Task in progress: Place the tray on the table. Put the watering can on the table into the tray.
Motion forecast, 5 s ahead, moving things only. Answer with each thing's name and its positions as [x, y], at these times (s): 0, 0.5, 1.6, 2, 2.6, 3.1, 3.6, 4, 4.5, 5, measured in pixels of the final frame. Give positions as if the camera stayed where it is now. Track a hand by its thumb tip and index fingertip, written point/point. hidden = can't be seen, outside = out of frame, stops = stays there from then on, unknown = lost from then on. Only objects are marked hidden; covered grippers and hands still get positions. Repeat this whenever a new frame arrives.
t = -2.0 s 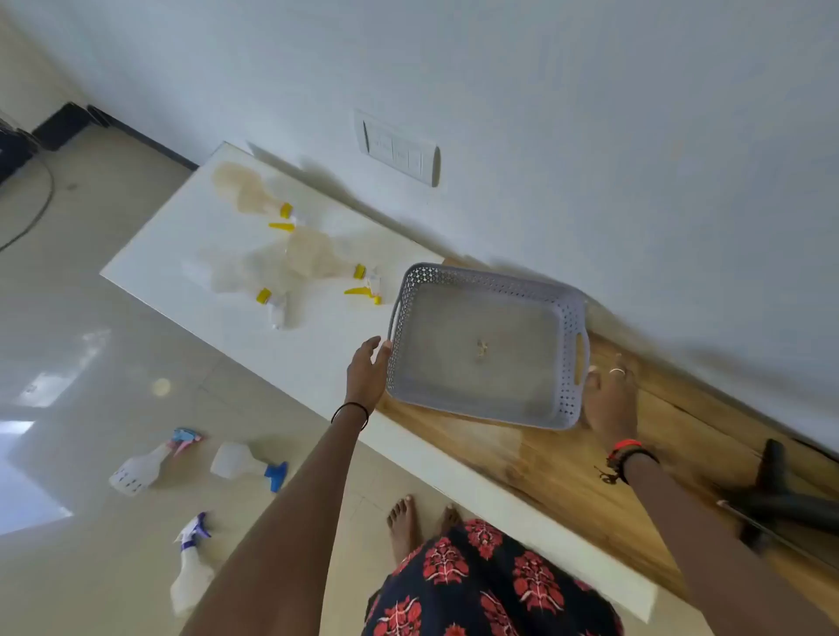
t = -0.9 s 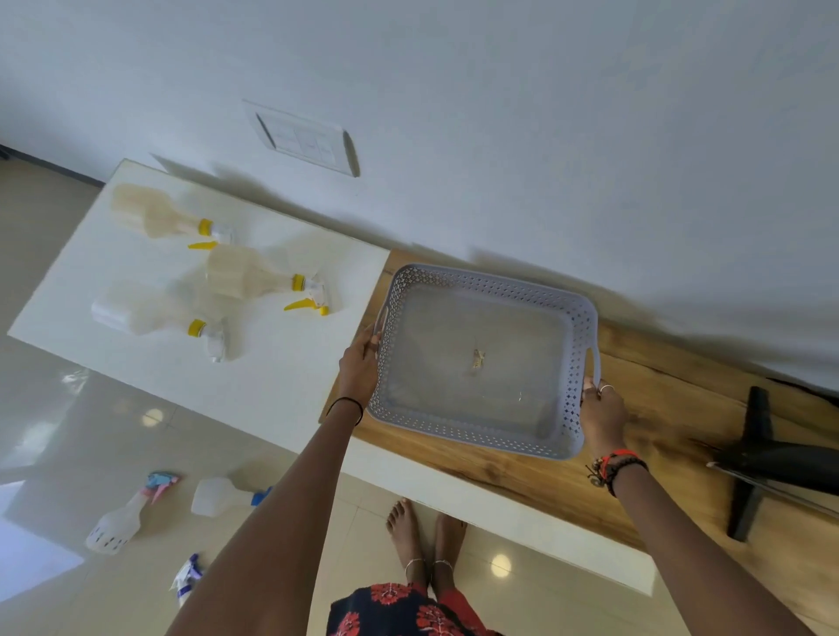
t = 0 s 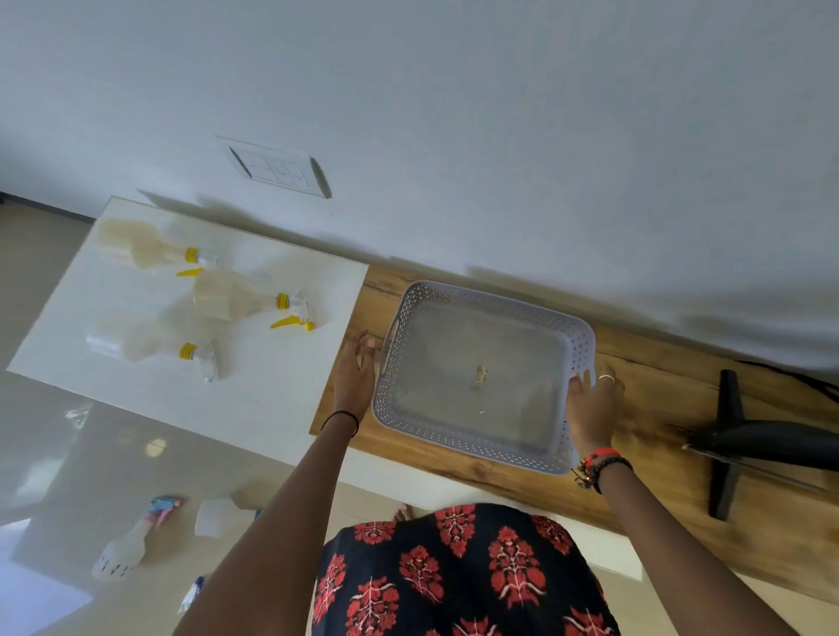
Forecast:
white spray bottle with yellow collar and white trigger: [147, 341] [147, 341] [143, 336] [154, 359] [196, 366] [338, 348] [428, 324] [434, 315] [432, 312] [429, 309]
left hand: [369, 341]/[368, 331] [251, 350]/[254, 341] [121, 353]/[129, 301] [141, 397]/[120, 350] [209, 399]/[177, 353] [356, 388]/[322, 323] [431, 354]/[404, 310] [439, 339]/[406, 297] [438, 336]/[407, 301] [433, 340]/[399, 293]
right hand: [577, 378]/[602, 366] [441, 327]/[447, 314] [162, 348]/[155, 352] [180, 368]/[168, 367] [207, 350]/[204, 359] [363, 340]/[353, 333] [446, 321]/[448, 312] [453, 314]/[458, 303] [453, 324]/[456, 304] [463, 335]/[460, 331]

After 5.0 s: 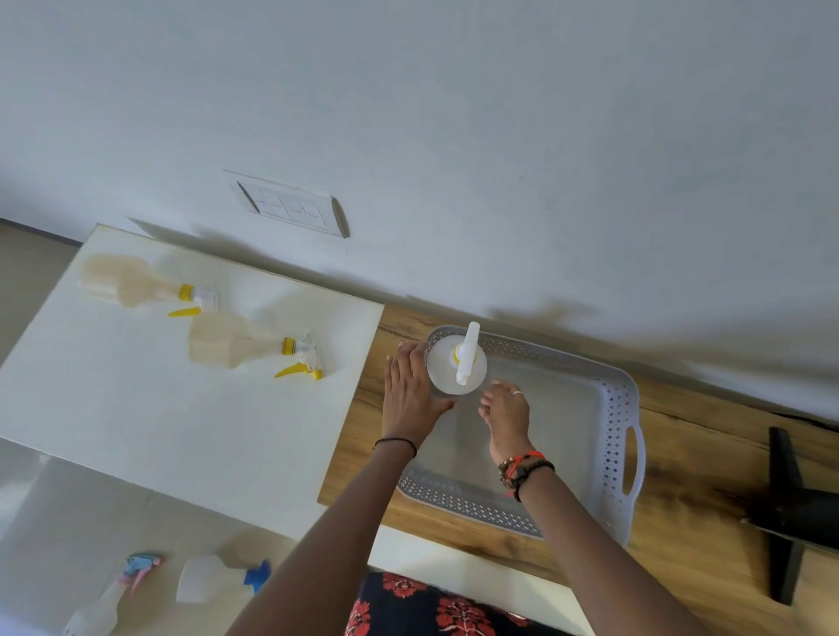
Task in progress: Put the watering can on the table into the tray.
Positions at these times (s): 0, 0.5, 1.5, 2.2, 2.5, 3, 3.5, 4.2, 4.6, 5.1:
cream spray bottle with yellow trigger and yellow nozzle: [243, 344] [243, 344] [257, 349] [288, 410] [345, 436] [470, 459] [519, 423] [520, 391] [519, 377] [518, 383]
left hand: [462, 399]/[423, 344] [328, 392]/[309, 363] [235, 380]/[218, 326] [288, 457]/[253, 386] [354, 488]/[320, 407] [481, 511]/[446, 437] [524, 458]/[494, 397] [519, 422]/[497, 394] [511, 404]/[501, 389] [493, 421]/[478, 407]
right hand: [494, 391]/[488, 385] [387, 390]/[381, 398] [241, 382]/[250, 361] [304, 405]/[295, 399] [372, 442]/[365, 431] [497, 469]/[499, 455] [545, 431]/[547, 421] [546, 400]/[550, 389] [543, 394]/[541, 383] [533, 438]/[526, 429]

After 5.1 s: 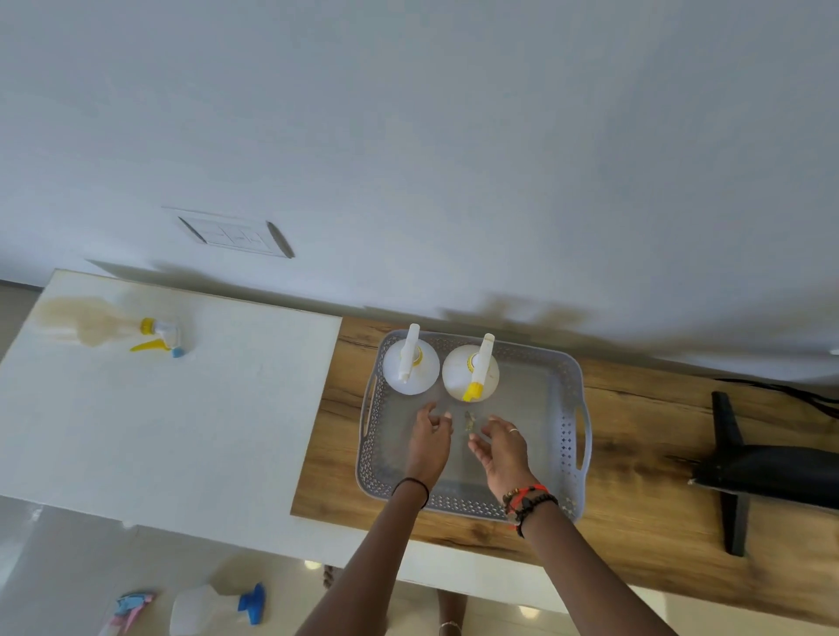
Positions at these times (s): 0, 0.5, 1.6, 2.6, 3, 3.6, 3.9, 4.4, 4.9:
beige spray bottle with yellow trigger and light blue nozzle: [98, 321] [98, 321] [98, 321] [100, 327] [93, 367] [194, 429] [294, 465] [473, 478] [528, 433]
left hand: [445, 416]/[433, 404] [305, 439]/[315, 437] [56, 353]/[41, 310] [93, 361]/[60, 318] [108, 401]/[65, 363] [208, 478]/[173, 408] [306, 516]/[274, 435] [493, 530]/[457, 445] [532, 468]/[505, 404]
right hand: [485, 427]/[480, 420] [366, 435]/[362, 434] [107, 353]/[111, 355] [107, 362]/[109, 341] [124, 364]/[112, 367] [243, 450]/[225, 449] [340, 490]/[326, 491] [508, 483]/[499, 483] [551, 434]/[544, 425]

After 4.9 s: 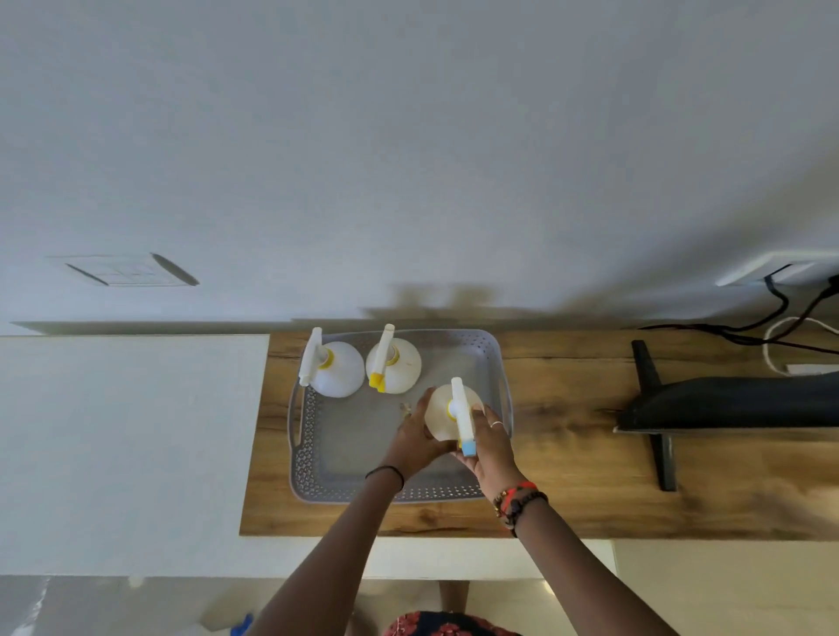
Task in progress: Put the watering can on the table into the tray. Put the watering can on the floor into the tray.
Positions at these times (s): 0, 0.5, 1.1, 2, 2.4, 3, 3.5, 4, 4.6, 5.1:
beige spray bottle with yellow trigger and light blue nozzle: [455, 412] [454, 383] [449, 365] stops
clear spray bottle with blue labelled head: [229, 631] [229, 631] [229, 631] [229, 631] [229, 631] [229, 631] [229, 631] [209, 635] [206, 632] outside
left hand: [460, 444]/[432, 389] [444, 418]/[421, 398] [427, 409]/[422, 392] [341, 499]/[348, 490] outside/[238, 628] outside outside outside/[187, 631] outside/[173, 635] outside
right hand: [473, 408]/[471, 401] [473, 400]/[470, 396] [460, 389]/[459, 384] [407, 488]/[412, 472] [314, 596]/[322, 573] outside outside outside outside outside

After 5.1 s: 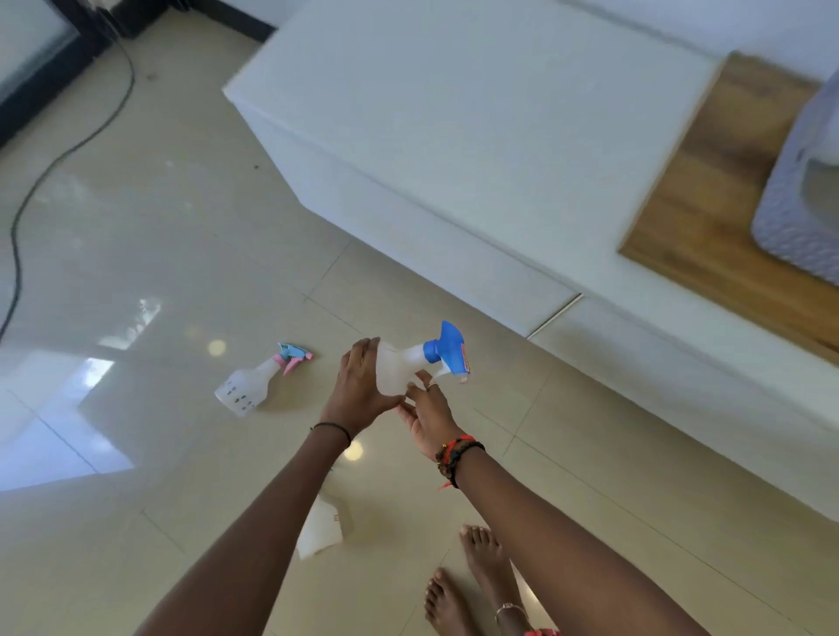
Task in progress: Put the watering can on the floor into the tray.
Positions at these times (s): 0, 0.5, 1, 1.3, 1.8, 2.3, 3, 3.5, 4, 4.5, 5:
clear spray bottle with blue labelled head: [406, 363] [438, 332] [688, 343] outside outside outside outside outside stops
left hand: [405, 396]/[377, 342] [466, 397]/[402, 300] [817, 470]/[664, 248] outside outside outside outside outside outside [679, 282]/[646, 255] [312, 532]/[307, 491]
right hand: [407, 388]/[409, 367] [465, 345]/[445, 348] [766, 358]/[698, 347] outside outside outside outside outside outside [831, 289]/[804, 282] [500, 485]/[495, 455]

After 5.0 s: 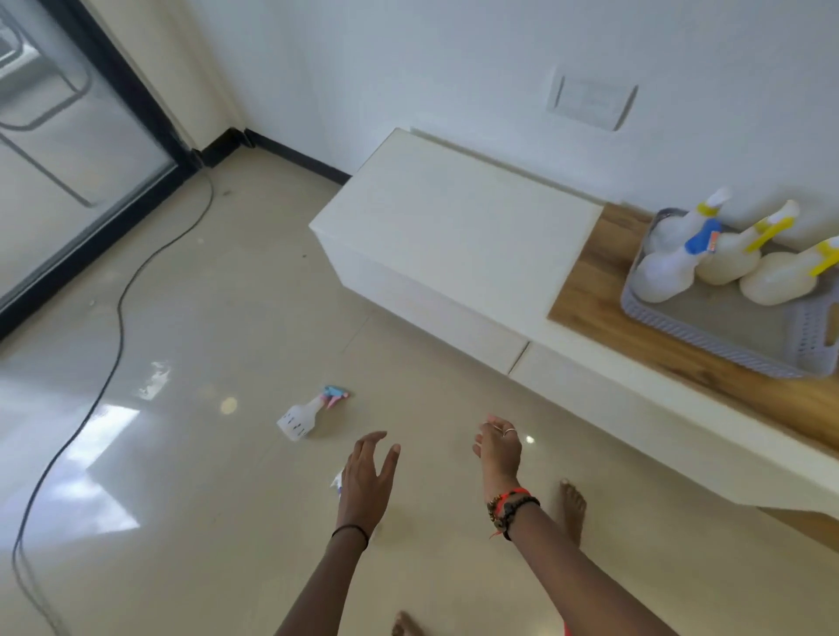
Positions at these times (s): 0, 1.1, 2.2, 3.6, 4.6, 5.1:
white spray bottle with dark blue trigger and collar: [340, 483] [347, 516] [332, 483] [617, 360] [763, 304] [730, 305]
left hand: [389, 453]/[383, 440] [347, 513]/[334, 538] [349, 496]/[336, 505] [623, 399]/[592, 342] [764, 298]/[738, 284] [713, 300]/[699, 296]
right hand: [477, 436]/[475, 424] [370, 508]/[364, 514] [365, 479]/[363, 484] [664, 360]/[643, 362] [800, 311]/[783, 314] [753, 312]/[744, 316]

